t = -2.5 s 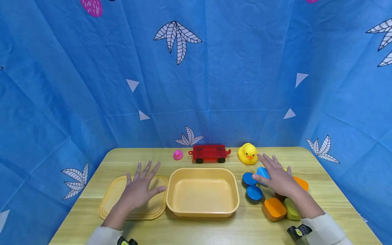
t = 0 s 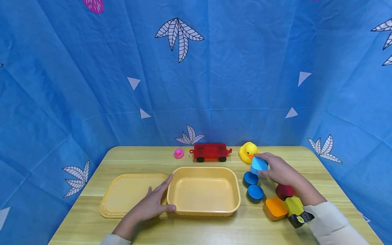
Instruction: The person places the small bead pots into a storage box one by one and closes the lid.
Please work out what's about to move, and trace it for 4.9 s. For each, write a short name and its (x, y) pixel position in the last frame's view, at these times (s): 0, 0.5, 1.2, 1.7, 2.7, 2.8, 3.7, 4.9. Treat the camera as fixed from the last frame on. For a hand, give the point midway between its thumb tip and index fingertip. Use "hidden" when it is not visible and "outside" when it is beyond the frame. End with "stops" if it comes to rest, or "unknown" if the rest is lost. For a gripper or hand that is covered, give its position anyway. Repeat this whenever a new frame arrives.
light blue square bead pot: (259, 166) (243, 165) (214, 171) (197, 178) (186, 183) stops
right hand: (255, 164) (239, 162) (212, 170) (195, 176) (185, 183) (185, 182) (191, 178) (236, 168)

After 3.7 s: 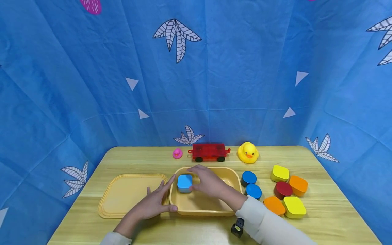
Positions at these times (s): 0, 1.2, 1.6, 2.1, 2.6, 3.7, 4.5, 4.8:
round blue bead pot: (249, 178) (249, 178) (249, 178) (248, 177) (249, 172) (216, 175) (202, 181) (201, 182)
right hand: (190, 178) (234, 168) (242, 170) (242, 174) (244, 168) (211, 172) (197, 180) (196, 182)

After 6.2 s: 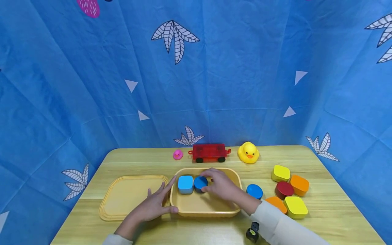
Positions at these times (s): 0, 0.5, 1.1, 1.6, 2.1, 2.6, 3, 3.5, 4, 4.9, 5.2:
round blue bead pot: (254, 192) (254, 192) (254, 192) (254, 192) (254, 193) (254, 186) (249, 177) (233, 176) (221, 179) (215, 182) (214, 183)
right hand: (202, 181) (211, 180) (233, 179) (248, 182) (250, 190) (250, 184) (244, 174) (230, 174) (217, 177) (212, 182) (211, 182)

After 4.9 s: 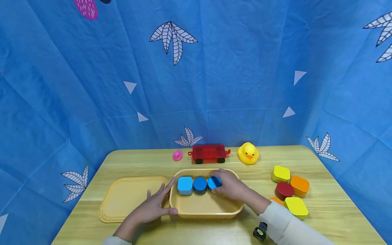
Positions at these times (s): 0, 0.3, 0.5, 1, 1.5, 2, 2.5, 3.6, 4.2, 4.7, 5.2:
orange square bead pot: (277, 201) (277, 201) (277, 201) (277, 201) (277, 201) (277, 201) (277, 201) (274, 209) (272, 207) (265, 196) (252, 182)
right hand: (212, 183) (211, 183) (211, 183) (215, 179) (224, 178) (240, 181) (253, 191) (268, 205) (267, 206) (260, 193) (249, 180)

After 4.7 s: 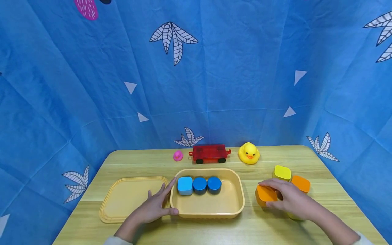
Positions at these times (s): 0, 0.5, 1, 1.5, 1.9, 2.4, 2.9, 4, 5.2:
orange square bead pot: (266, 195) (253, 182) (239, 176) (232, 177) (231, 181) (228, 185) stops
right hand: (261, 193) (249, 180) (237, 174) (231, 175) (228, 178) (226, 182) (226, 182) (248, 172) (276, 170)

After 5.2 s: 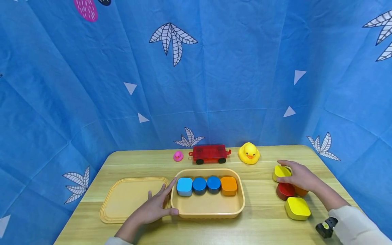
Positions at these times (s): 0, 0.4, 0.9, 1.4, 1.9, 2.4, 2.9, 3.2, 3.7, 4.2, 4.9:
yellow square bead pot: (281, 173) (282, 172) (281, 172) (276, 170) (261, 170) (239, 176) (217, 185) (211, 190) (198, 198) (188, 201) (186, 202)
right hand: (277, 170) (278, 171) (277, 170) (271, 168) (256, 168) (235, 172) (214, 182) (208, 187) (194, 197) (185, 200) (185, 201)

